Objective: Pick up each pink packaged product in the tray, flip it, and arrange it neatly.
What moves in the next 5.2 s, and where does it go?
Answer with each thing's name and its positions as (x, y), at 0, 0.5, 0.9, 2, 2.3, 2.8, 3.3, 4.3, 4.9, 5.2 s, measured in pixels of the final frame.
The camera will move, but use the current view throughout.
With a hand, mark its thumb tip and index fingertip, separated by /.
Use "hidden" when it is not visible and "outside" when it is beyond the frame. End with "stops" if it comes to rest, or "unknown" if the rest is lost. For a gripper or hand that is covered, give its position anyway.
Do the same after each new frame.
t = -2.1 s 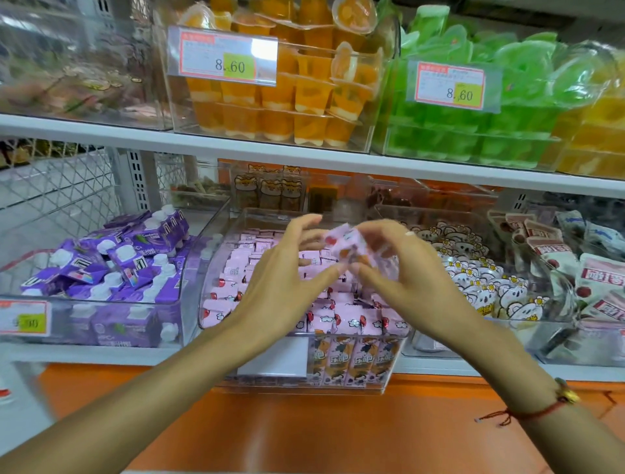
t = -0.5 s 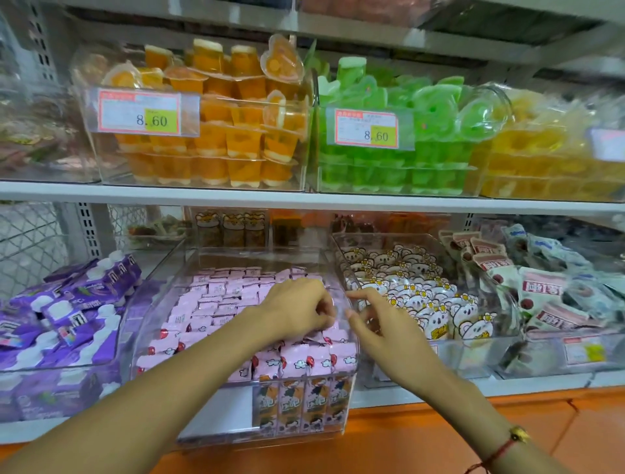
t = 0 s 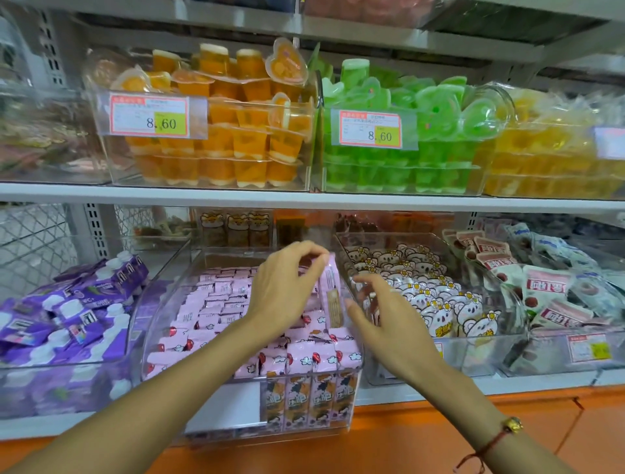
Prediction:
pink snack bar packet: (331, 291) (356, 272) (338, 277) (349, 248) (335, 290) hidden hidden hidden hidden hidden
left hand: (328, 254)/(333, 255) (315, 315)/(315, 322) (292, 320)/(314, 256) (307, 305)/(309, 272) (303, 320)/(316, 309) (309, 312)/(323, 289) (328, 318)/(334, 324) (159, 324)/(167, 316) (168, 323)/(172, 299) (167, 322)/(168, 300)
right hand: (344, 299)/(347, 278) (368, 258)/(372, 249) (365, 254)/(363, 253) (339, 258)/(356, 226) (328, 287)/(332, 265) (340, 306)/(334, 285) (349, 301)/(346, 293) (195, 298)/(201, 298) (189, 314)/(196, 316) (209, 251)/(209, 252)

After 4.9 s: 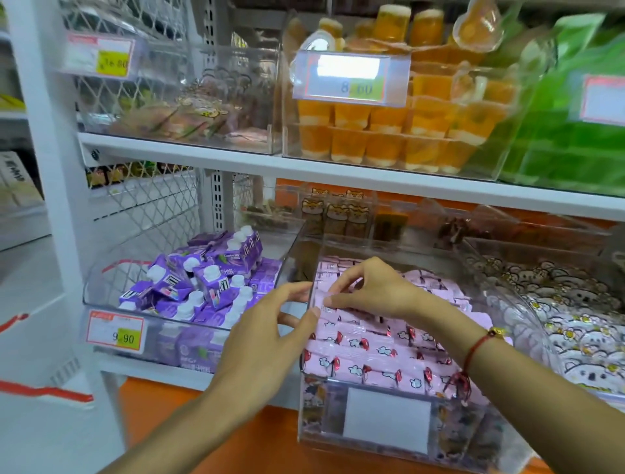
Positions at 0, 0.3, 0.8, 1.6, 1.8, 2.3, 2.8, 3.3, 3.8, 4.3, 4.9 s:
pink snack bar packet: hidden (339, 274) (389, 285) (369, 259) (384, 252) (327, 290) hidden hidden hidden hidden hidden
pink snack bar packet: hidden hidden hidden hidden hidden hidden hidden hidden (400, 274) (372, 284) (346, 246)
left hand: (318, 309)/(319, 283) (320, 308)/(323, 285) (370, 325)/(386, 262) (366, 291)/(348, 258) (318, 294)/(308, 263) (315, 301)/(316, 278) (317, 310)/(319, 281) (317, 308)/(321, 280) (355, 306)/(334, 248) (345, 271)/(342, 298) (341, 251)/(339, 234)
right hand: (324, 302)/(330, 305) (357, 238)/(357, 240) (422, 266)/(406, 264) (361, 293)/(375, 266) (372, 251)/(405, 231) (315, 295)/(327, 287) (345, 307)/(346, 302) (349, 290)/(347, 300) (449, 237)/(432, 242) (411, 266)/(410, 229) (386, 300)/(387, 264)

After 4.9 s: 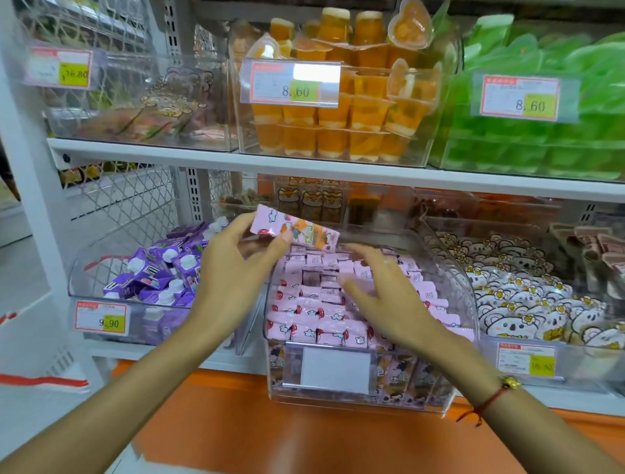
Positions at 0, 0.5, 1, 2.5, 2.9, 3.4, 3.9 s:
pink snack bar packet: (296, 230) (313, 259) hidden hidden hidden hidden hidden
pink snack bar packet: hidden hidden hidden (339, 258) (341, 260) (358, 251) (333, 263)
left hand: (292, 234)/(289, 220) (313, 259)/(317, 245) (324, 280)/(322, 284) (292, 223)/(303, 232) (328, 244)/(318, 222) (361, 265)/(358, 214) (337, 261)/(344, 224)
right hand: (338, 274)/(341, 244) (341, 291)/(333, 281) (359, 270)/(347, 262) (345, 275)/(344, 255) (361, 253)/(339, 266) (369, 238)/(373, 209) (353, 301)/(350, 286)

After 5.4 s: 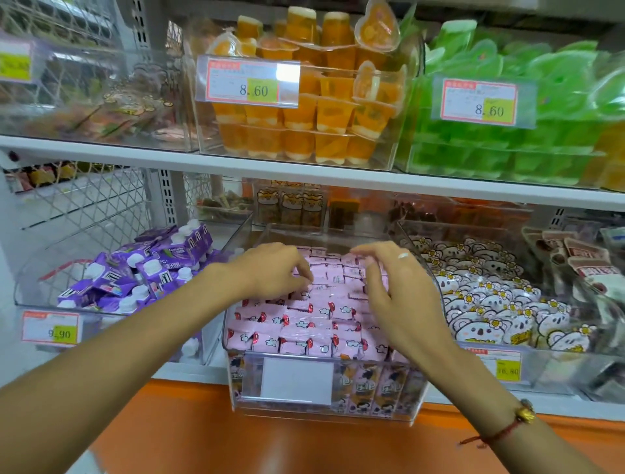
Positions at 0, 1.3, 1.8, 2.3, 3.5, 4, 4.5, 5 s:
pink snack bar packet: hidden (302, 265) (324, 276) (327, 268) hidden hidden hidden hidden
left hand: (312, 280)/(315, 279) (257, 237)/(258, 235) (292, 243)/(300, 245) (312, 258)/(293, 236) (311, 297)/(325, 275) (337, 315)/(341, 286) (337, 316)/(341, 299) (329, 289)/(318, 259)
right hand: (368, 257)/(352, 249) (330, 274)/(339, 242) (338, 271)/(326, 260) (353, 256)/(324, 267) (320, 289)/(322, 280) (341, 291)/(338, 287) (338, 286)/(339, 294) (399, 236)/(392, 236)

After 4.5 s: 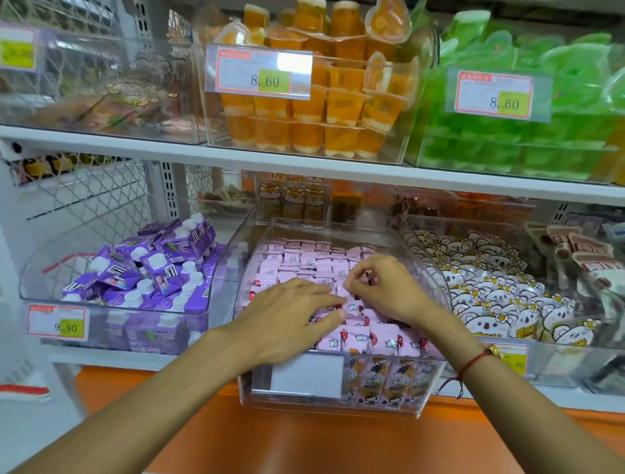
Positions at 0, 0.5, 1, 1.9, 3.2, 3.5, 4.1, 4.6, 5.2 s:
pink snack bar packet: hidden (373, 259) (350, 253) (384, 238) hidden hidden hidden hidden hidden
pink snack bar packet: hidden hidden hidden hidden hidden hidden (391, 261) (357, 250) (355, 265)
left hand: (346, 311)/(349, 293) (338, 283)/(326, 254) (334, 249)/(342, 267) (335, 284)/(337, 253) (352, 310)/(361, 296) (351, 313)/(364, 296) (353, 296)/(347, 240) (335, 249)/(340, 253) (346, 252)/(347, 253)
right hand: (345, 281)/(346, 289) (408, 231)/(400, 231) (372, 236)/(352, 236) (369, 243)/(393, 220) (361, 285)/(357, 277) (359, 278)/(358, 279) (434, 235)/(417, 235) (377, 234)/(367, 239) (355, 270)/(354, 221)

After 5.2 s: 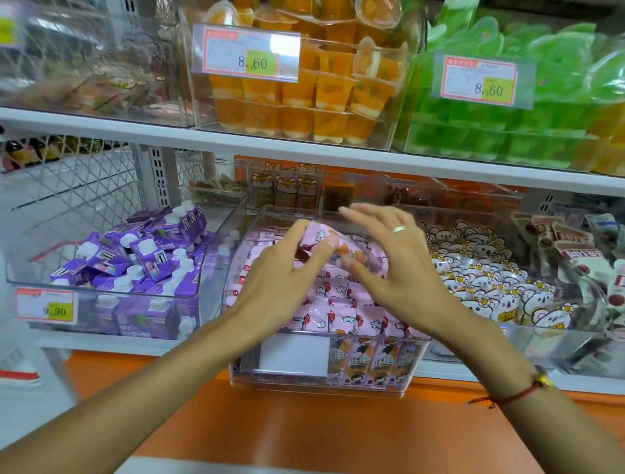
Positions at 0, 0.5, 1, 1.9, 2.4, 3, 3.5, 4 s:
pink snack bar packet: (342, 248) (362, 247) hidden hidden hidden hidden hidden hidden
pink snack bar packet: hidden hidden hidden hidden (374, 252) (350, 238) (372, 233) (371, 238)
left hand: (333, 235)/(335, 236) (337, 284)/(343, 270) (331, 287)/(339, 274) (375, 277)/(371, 272) (373, 212)/(372, 214) (313, 211)/(320, 210) (342, 208)/(341, 209) (347, 228)/(346, 235)
right hand: (342, 254)/(342, 205) (361, 249)/(370, 210) (355, 270)/(344, 267) (363, 310)/(351, 287) (362, 305)/(352, 286) (385, 267)/(398, 241) (393, 235)/(380, 256) (402, 232)/(398, 226)

